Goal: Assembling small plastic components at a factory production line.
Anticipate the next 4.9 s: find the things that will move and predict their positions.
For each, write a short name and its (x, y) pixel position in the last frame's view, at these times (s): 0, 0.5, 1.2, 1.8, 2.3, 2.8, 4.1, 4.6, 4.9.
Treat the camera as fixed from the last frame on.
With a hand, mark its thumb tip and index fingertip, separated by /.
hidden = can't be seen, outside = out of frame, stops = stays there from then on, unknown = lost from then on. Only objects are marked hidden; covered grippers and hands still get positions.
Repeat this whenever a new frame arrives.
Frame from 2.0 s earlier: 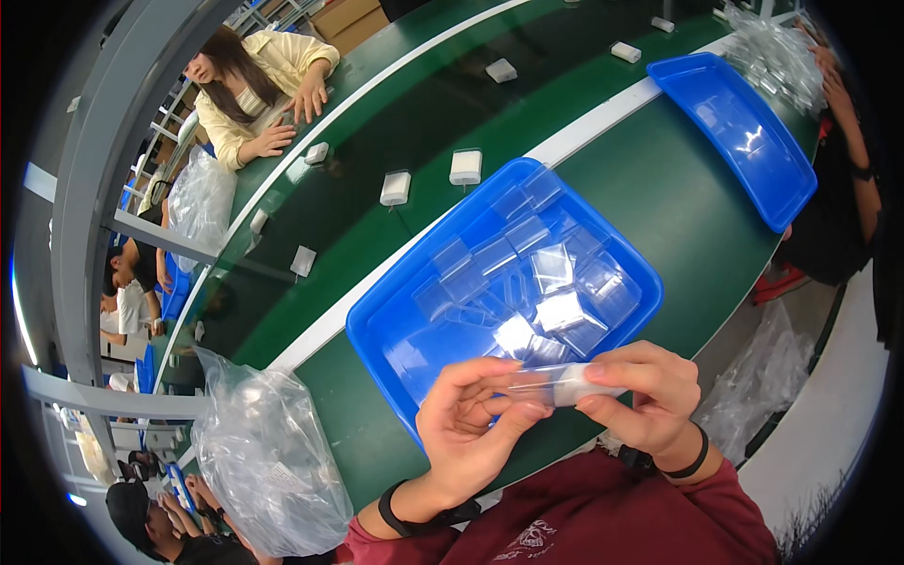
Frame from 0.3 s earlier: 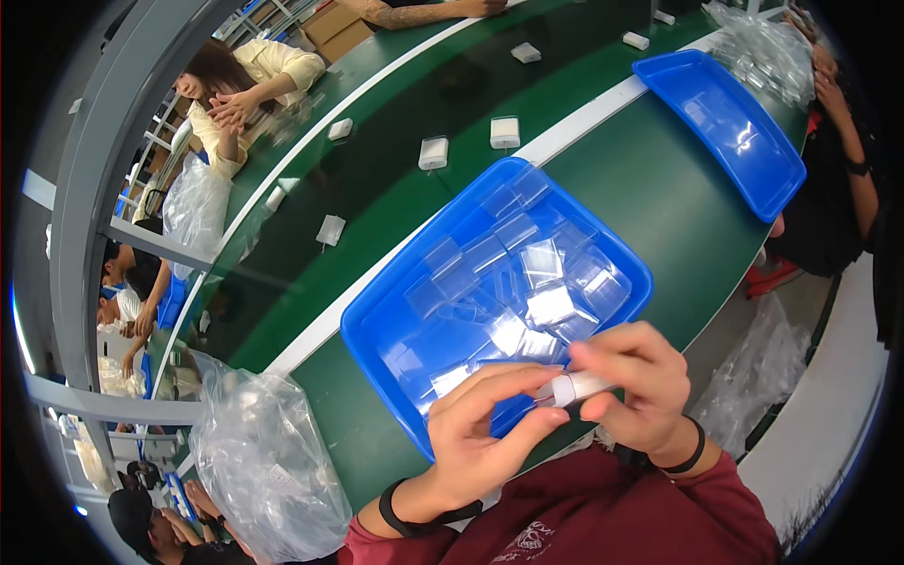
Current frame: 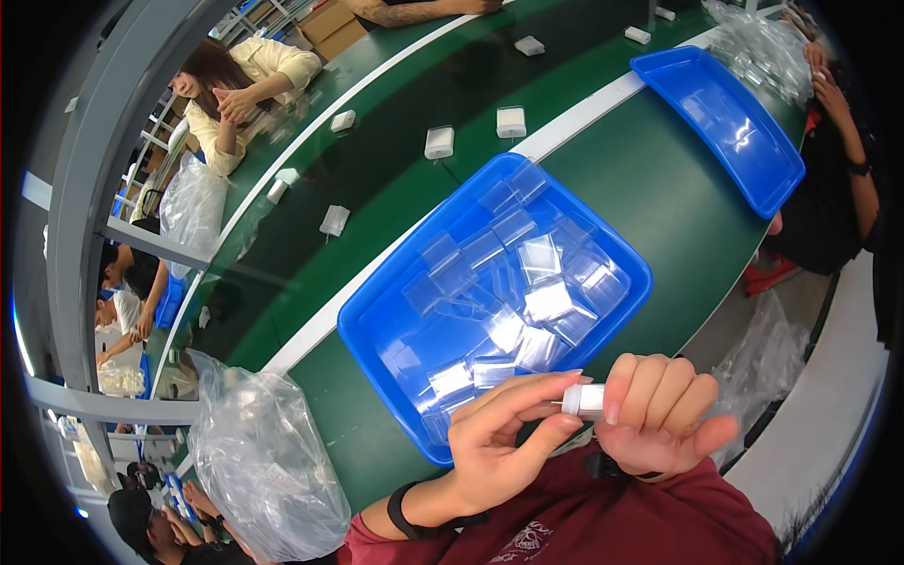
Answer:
white charger plug: (590, 401) (587, 433) (592, 419) (592, 400) (598, 383) (605, 414) (365, 242) (359, 220) (359, 220)
white charger plug: hidden hidden hidden hidden hidden hidden (221, 359) (221, 359) (251, 351)
clear plastic sleeve: (595, 401) (590, 433) (596, 418) (598, 399) (603, 380) (608, 410) (367, 242) (359, 220) (359, 220)
left hand: (569, 416)/(570, 373) (574, 447)/(572, 408) (575, 441)/(571, 398) (571, 427)/(566, 380) (572, 412)/(567, 382) (590, 454)/(566, 402) (367, 258)/(348, 251) (256, 293)/(252, 287) (379, 185)/(370, 168)
right hand: (745, 421)/(667, 441) (734, 437)/(666, 461) (739, 406)/(671, 446) (684, 309)/(663, 387) (692, 310)/(645, 348) (650, 297)/(630, 342) (576, 391)/(573, 345) (630, 378)/(623, 367) (609, 372)/(604, 369)

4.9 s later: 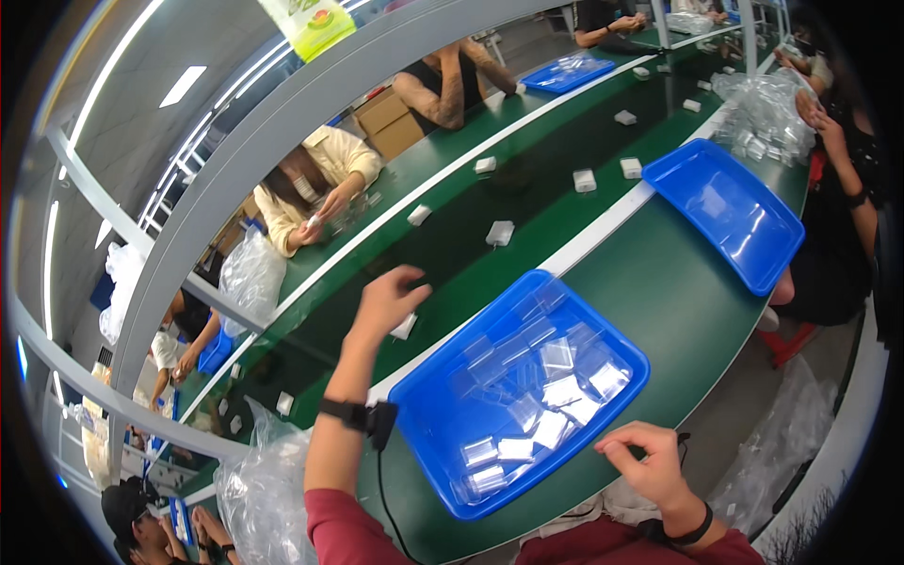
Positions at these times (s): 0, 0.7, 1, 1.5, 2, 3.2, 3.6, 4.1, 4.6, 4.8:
white charger plug: (306, 413) (593, 338) (605, 432) (577, 452) (567, 454) (555, 466) (556, 464) (556, 472) (541, 473) (525, 469)
clear plastic sleeve: hidden hidden hidden (504, 450) (517, 455) (517, 466) (519, 465) (509, 475) (537, 474) (528, 468)
left hand: (421, 293)/(413, 278) (570, 370)/(577, 318) (492, 433)/(479, 379) (495, 460)/(483, 420) (507, 474)/(494, 432) (506, 481)/(496, 438) (507, 486)/(500, 442) (516, 497)/(498, 471) (521, 494)/(506, 464) (518, 491)/(501, 445)
right hand: (607, 447)/(603, 445) (586, 432)/(629, 380) (594, 445)/(617, 413) (573, 463)/(588, 423) (564, 466)/(578, 431) (554, 476)/(557, 448) (557, 471)/(556, 452) (547, 494)/(556, 455) (553, 486)/(558, 437) (544, 485)/(545, 451)

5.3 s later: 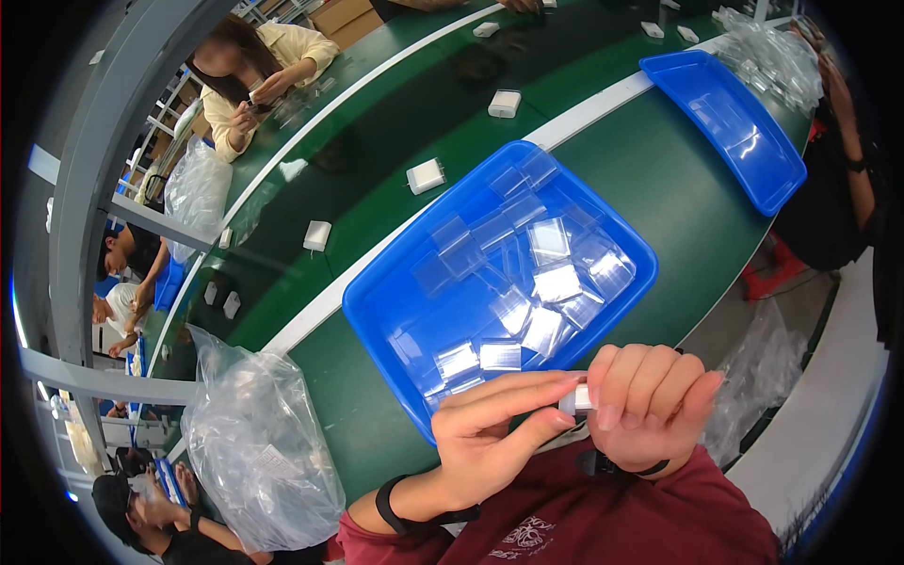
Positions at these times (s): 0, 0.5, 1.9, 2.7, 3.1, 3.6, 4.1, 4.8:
white charger plug: (582, 400) (590, 376) (571, 427) (574, 453) (577, 415) (563, 403) (566, 366) (564, 436)
clear plastic sleeve: (586, 398) (594, 374) (576, 426) (579, 451) (582, 413) (566, 401) (570, 364) (566, 434)
left hand: (566, 421)/(566, 384) (572, 416)/(572, 377) (560, 441)/(557, 405) (549, 456)/(554, 452) (549, 432)/(532, 423) (554, 436)/(535, 414) (550, 412)/(545, 381) (565, 468)/(540, 434)
right hand: (732, 375)/(658, 425) (674, 299)/(651, 363) (656, 361)/(648, 421) (646, 351)/(647, 427) (609, 324)/(618, 397) (568, 305)/(592, 376) (637, 280)/(602, 316) (610, 342)/(599, 388)

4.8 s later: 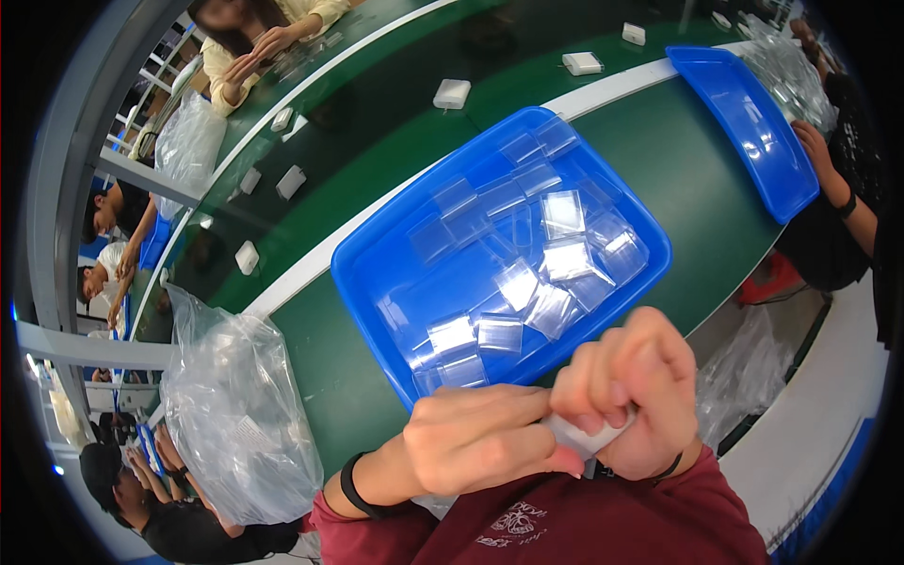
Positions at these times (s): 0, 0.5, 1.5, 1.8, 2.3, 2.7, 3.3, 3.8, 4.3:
white charger plug: (589, 428) (604, 427) (574, 362) (349, 189) (351, 173) stops
white charger plug: (247, 257) (247, 257) (247, 257) (247, 257) (289, 204) (591, 362) (612, 367) (608, 352) (581, 366)
clear plastic sleeve: (592, 427) (610, 426) (580, 362) (349, 189) (351, 173) stops
clear plastic sleeve: hidden hidden hidden hidden hidden hidden (517, 360) (533, 355) (544, 363)
left hand: (576, 461)/(555, 423) (585, 451)/(576, 382) (553, 401)/(527, 314) (363, 197)/(334, 187) (311, 192)/(297, 182) (484, 330)/(463, 275) (524, 376)/(530, 327) (540, 377)/(527, 322) (543, 380)/(536, 337)
right hand: (643, 326)/(625, 376) (757, 362)/(703, 397) (590, 414)/(623, 363) (570, 346)/(571, 320) (557, 365)/(557, 352) (567, 370)/(593, 328) (583, 378)/(605, 330) (585, 366)/(615, 329) (565, 380)/(585, 353)

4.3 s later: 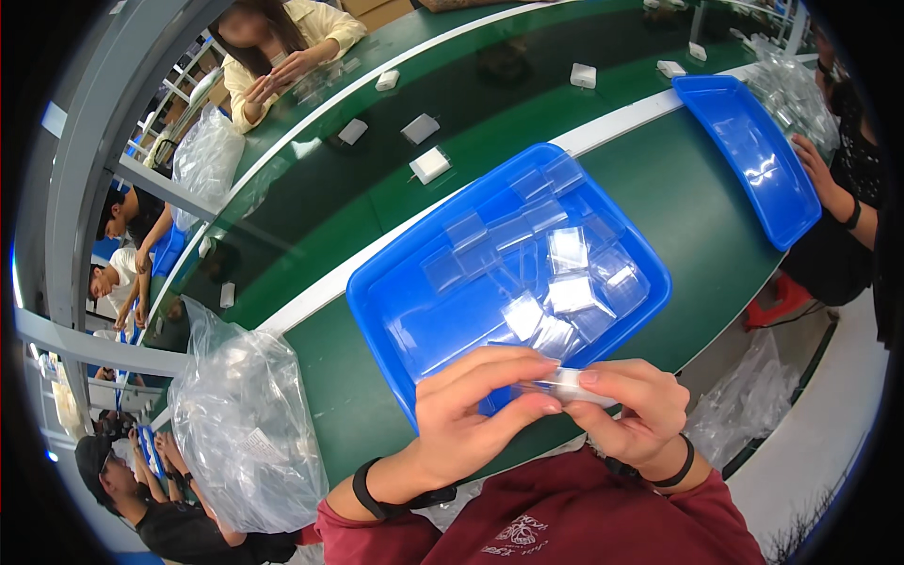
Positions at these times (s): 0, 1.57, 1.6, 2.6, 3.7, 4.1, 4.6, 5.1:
white charger plug: (582, 387) (569, 409) (566, 413) (584, 418) (612, 429) (594, 427) (585, 430) (594, 403)
clear plastic sleeve: (548, 386) (577, 404) (577, 408) (588, 417) (619, 427) (597, 426) (589, 429) (593, 402)
left hand: (547, 402)/(542, 361) (566, 443)/(552, 376) (565, 440)/(549, 376) (565, 434)/(567, 399) (577, 449)/(578, 423) (573, 442)/(582, 412) (570, 441)/(578, 406) (568, 423)/(554, 391)
right hand: (568, 401)/(587, 376) (582, 428)/(592, 382) (597, 438)/(604, 388) (702, 400)/(653, 446) (732, 413)/(672, 391) (739, 392)/(682, 434) (726, 400)/(670, 440) (619, 309)/(618, 374)

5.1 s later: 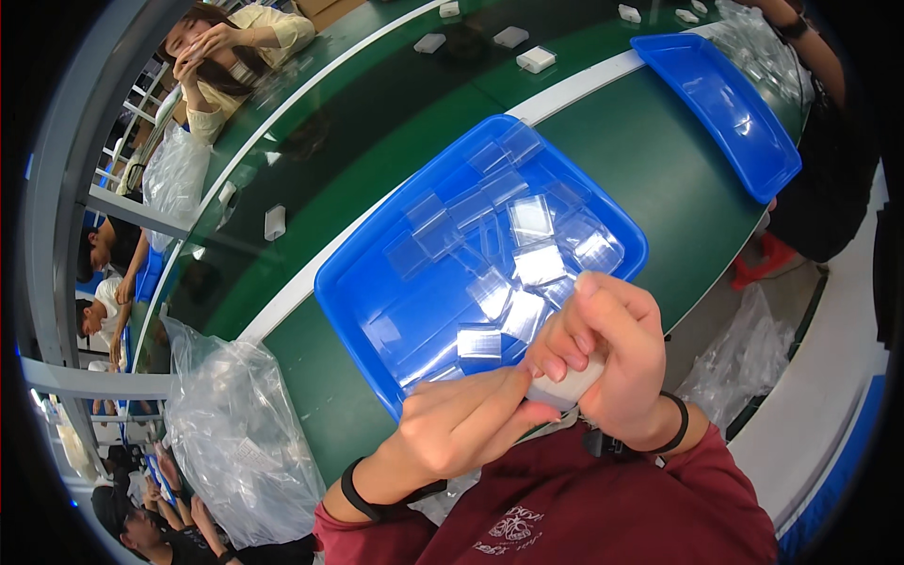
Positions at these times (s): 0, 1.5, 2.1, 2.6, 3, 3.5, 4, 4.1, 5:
white charger plug: (568, 381) (592, 405) (584, 437) (489, 331) (390, 245) (297, 219) stops
white charger plug: hidden hidden hidden hidden (201, 309) (201, 309) (201, 309) (226, 318) (604, 376)
clear plastic sleeve: (572, 379) (598, 404) (594, 437) (492, 329) (391, 243) (297, 219) stops
left hand: (550, 403)/(530, 370) (581, 450)/(541, 388) (560, 459)/(546, 400) (447, 325)/(500, 320) (347, 259)/(385, 254) (284, 243)/(289, 255) (236, 284)/(226, 270) (220, 294)/(211, 270) (453, 396)/(429, 355)
right hand: (586, 278)/(593, 348) (717, 352)/(672, 368) (567, 492)/(628, 447) (527, 367)/(528, 309) (600, 301)/(590, 281) (657, 302)/(652, 312) (728, 514)/(667, 531) (718, 496)/(654, 500) (590, 404)/(601, 352)

